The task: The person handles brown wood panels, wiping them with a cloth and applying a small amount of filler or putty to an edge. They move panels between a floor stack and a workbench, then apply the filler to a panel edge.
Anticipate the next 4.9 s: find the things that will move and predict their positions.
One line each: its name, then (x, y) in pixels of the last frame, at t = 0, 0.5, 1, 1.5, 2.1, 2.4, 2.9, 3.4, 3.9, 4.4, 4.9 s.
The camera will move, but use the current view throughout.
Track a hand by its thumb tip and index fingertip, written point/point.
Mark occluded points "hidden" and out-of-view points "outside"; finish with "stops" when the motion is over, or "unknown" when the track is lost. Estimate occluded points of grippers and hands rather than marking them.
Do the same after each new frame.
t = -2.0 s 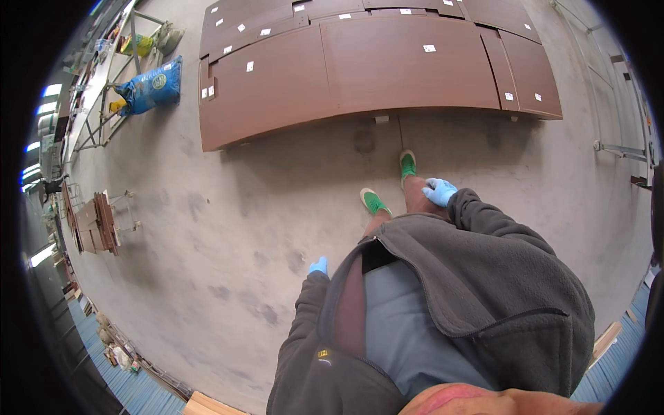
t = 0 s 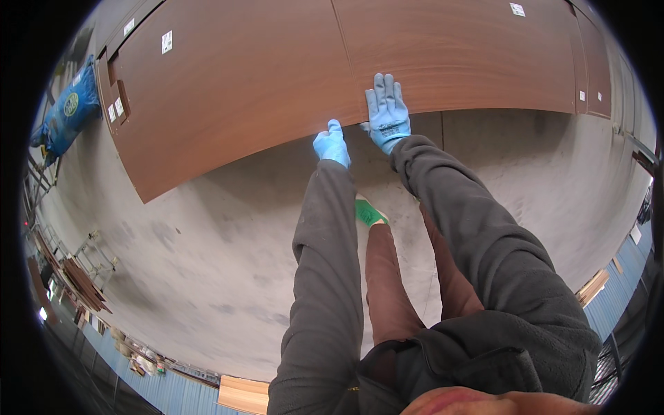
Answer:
left hand: (331, 118)/(338, 135) (348, 219)/(361, 225) (435, 351)/(446, 325) (281, 391)/(297, 379) (157, 350)/(161, 339) (128, 337)/(133, 328) (93, 307)/(97, 301) (78, 273)/(81, 276) (58, 252)/(59, 257) (66, 259)/(66, 263) (66, 259)/(68, 259)
right hand: (364, 125)/(372, 89) (384, 224)/(399, 187) (437, 403)/(364, 355) (221, 391)/(220, 370) (214, 204)/(236, 189) (101, 259)/(105, 247) (88, 248)/(93, 236) (60, 230)/(63, 226) (71, 221)/(75, 218) (69, 218)/(70, 214) (57, 239)/(60, 235)

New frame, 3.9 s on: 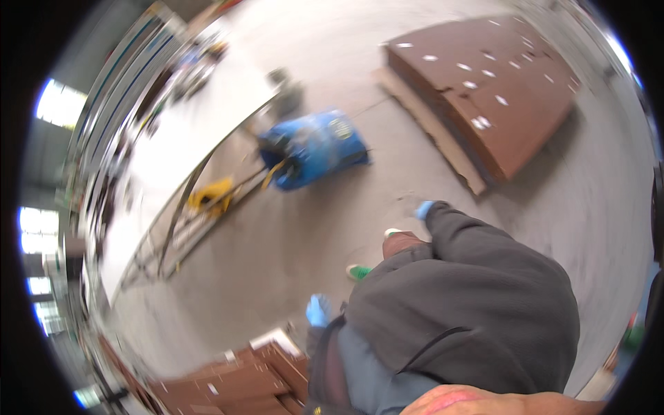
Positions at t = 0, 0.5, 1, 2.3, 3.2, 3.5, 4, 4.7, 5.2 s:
narrow brown wood panel: (234, 383) (234, 383) (234, 383) (234, 383) (233, 388) (223, 389) (221, 389) (173, 281) (178, 182)
left hand: (314, 292)/(321, 298) (299, 322)/(302, 328) (273, 335)/(279, 336) (274, 373)/(282, 362) (270, 388)/(272, 378) (263, 393)/(264, 381) (233, 401)/(234, 389) (181, 296)/(176, 289) (188, 194)/(190, 187)
right hand: (409, 214)/(414, 213) (380, 227)/(387, 220) (325, 265)/(334, 261) (329, 279)/(340, 275) (248, 356)/(252, 343) (236, 366)/(240, 367) (223, 373)/(225, 374) (182, 228)/(181, 232) (218, 126)/(216, 129)

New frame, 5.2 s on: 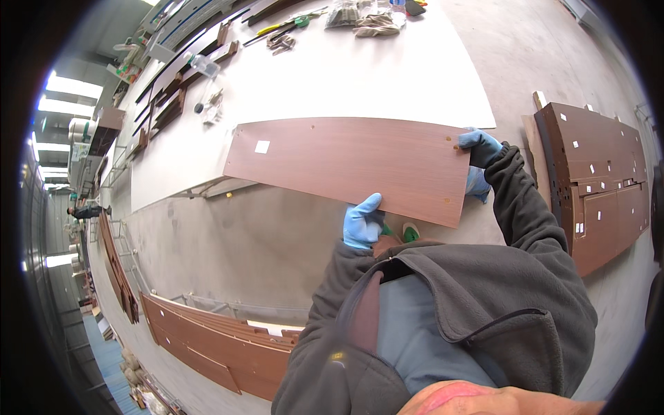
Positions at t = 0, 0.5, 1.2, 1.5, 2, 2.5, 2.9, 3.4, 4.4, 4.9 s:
narrow brown wood panel: (351, 162) (363, 118) (379, 142) (383, 154) (385, 129) (384, 132) (392, 143) (382, 144) (372, 125) (362, 113)
beige wiping cloth: (377, 26) (377, 26) (377, 26) (373, 29) (318, 111) (451, 66) (329, 115) (437, 90) (376, 81) (273, 147)
left hand: (374, 197)/(376, 185) (426, 144)/(434, 152) (272, 161)/(255, 167) (280, 177)/(272, 182) (285, 171)/(283, 171) (284, 171)/(283, 169) (281, 173)/(280, 173) (282, 174)/(281, 172) (287, 167)/(285, 167) (247, 167)/(283, 161)
right hand: (460, 139)/(451, 138) (468, 82)/(468, 90) (405, 45)/(405, 32) (374, 37)/(373, 26) (318, 142)/(315, 118) (436, 64)/(446, 60) (328, 129)/(327, 121) (418, 111)/(433, 95) (369, 103)/(379, 83) (281, 171)/(275, 159)

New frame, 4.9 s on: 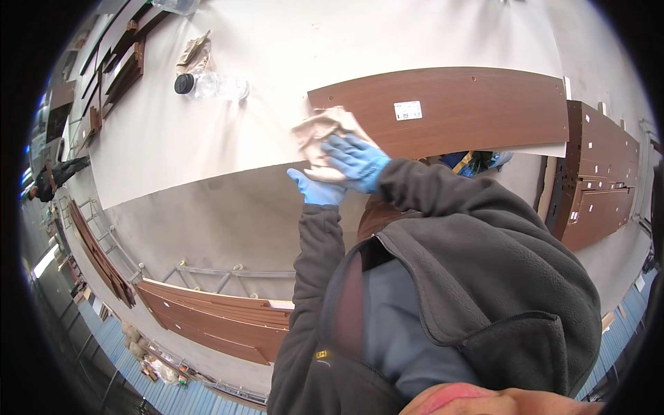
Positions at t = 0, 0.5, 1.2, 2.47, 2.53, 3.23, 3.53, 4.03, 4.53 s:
narrow brown wood panel: (456, 108) (457, 108) (478, 110) (469, 95) (469, 98) (473, 84) (463, 86) (464, 88) (454, 94)
beige wiping cloth: (328, 141) (326, 143) (449, 130) (464, 65) (458, 64) (415, 125) (458, 73) (491, 46) (521, 27)
left hand: (284, 170)/(330, 148) (292, 163)/(326, 152) (346, 158)/(350, 155) (394, 139)/(383, 130) (392, 144)/(384, 136) (370, 158)/(368, 174) (364, 163)/(365, 175) (361, 168)/(363, 172) (353, 173)/(358, 180)
right hand: (342, 177)/(327, 155) (337, 176)/(321, 166) (460, 161)/(450, 145) (490, 64)/(475, 52) (481, 63)/(466, 51) (432, 147)/(414, 126) (453, 97)/(454, 73) (485, 61)/(491, 39) (501, 40)/(509, 26)

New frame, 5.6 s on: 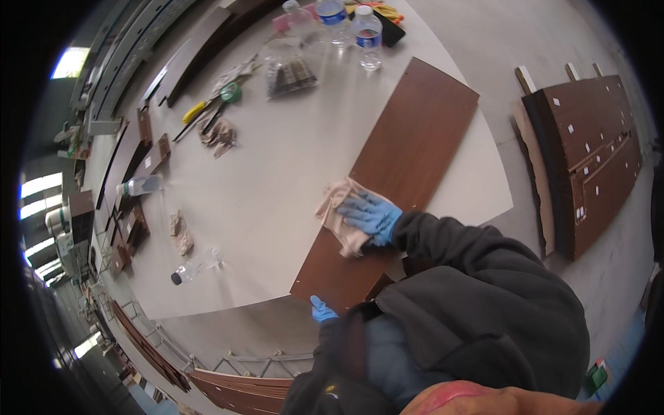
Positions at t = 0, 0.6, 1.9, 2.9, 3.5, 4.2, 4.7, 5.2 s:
narrow brown wood panel: (392, 178) (387, 192) (379, 211) (381, 207) (384, 195) (354, 221) (422, 214) (579, 249)
beige wiping cloth: (350, 215) (403, 151) (302, 289) (375, 209) (465, 91) (464, 185) stops
left hand: (310, 295)/(321, 298) (310, 295)/(319, 292) (303, 300)/(315, 284) (309, 297)/(323, 284) (309, 297)/(324, 283) (270, 305)/(285, 289) (288, 323)/(297, 299) (474, 281)/(465, 259)
right hand: (356, 231)/(344, 209) (402, 190)/(404, 159) (317, 308)/(301, 292) (384, 231)/(373, 217) (463, 101)/(463, 88) (401, 226)/(395, 224) (437, 266)/(423, 252) (575, 291)/(572, 276)

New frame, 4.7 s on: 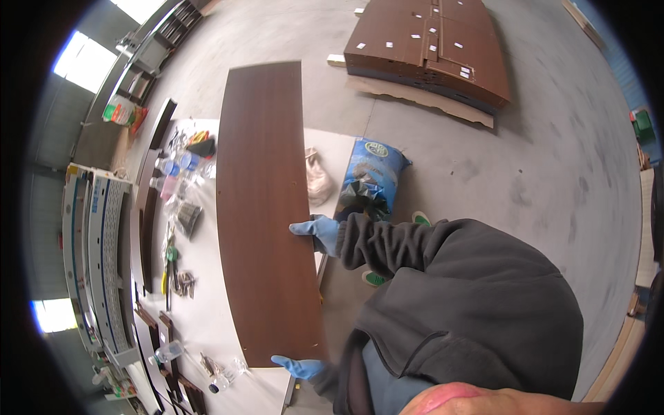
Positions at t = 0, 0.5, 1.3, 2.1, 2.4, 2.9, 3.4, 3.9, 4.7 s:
narrow brown wood panel: (266, 213) (426, 87) (454, 60) (391, 32) (346, 27) (312, 15) outside outside outside
left hand: (276, 355)/(277, 337) (360, 208)/(343, 205) (379, 69)/(377, 78) (327, 64)/(330, 70) (282, 62)/(288, 68) (259, 48)/(262, 54) outside outside outside
right hand: (292, 226)/(286, 230) (455, 103)/(441, 103) (470, 62)/(463, 64) (394, 24)/(391, 29) (349, 19)/(346, 24) (311, 2)/(310, 6) outside outside outside

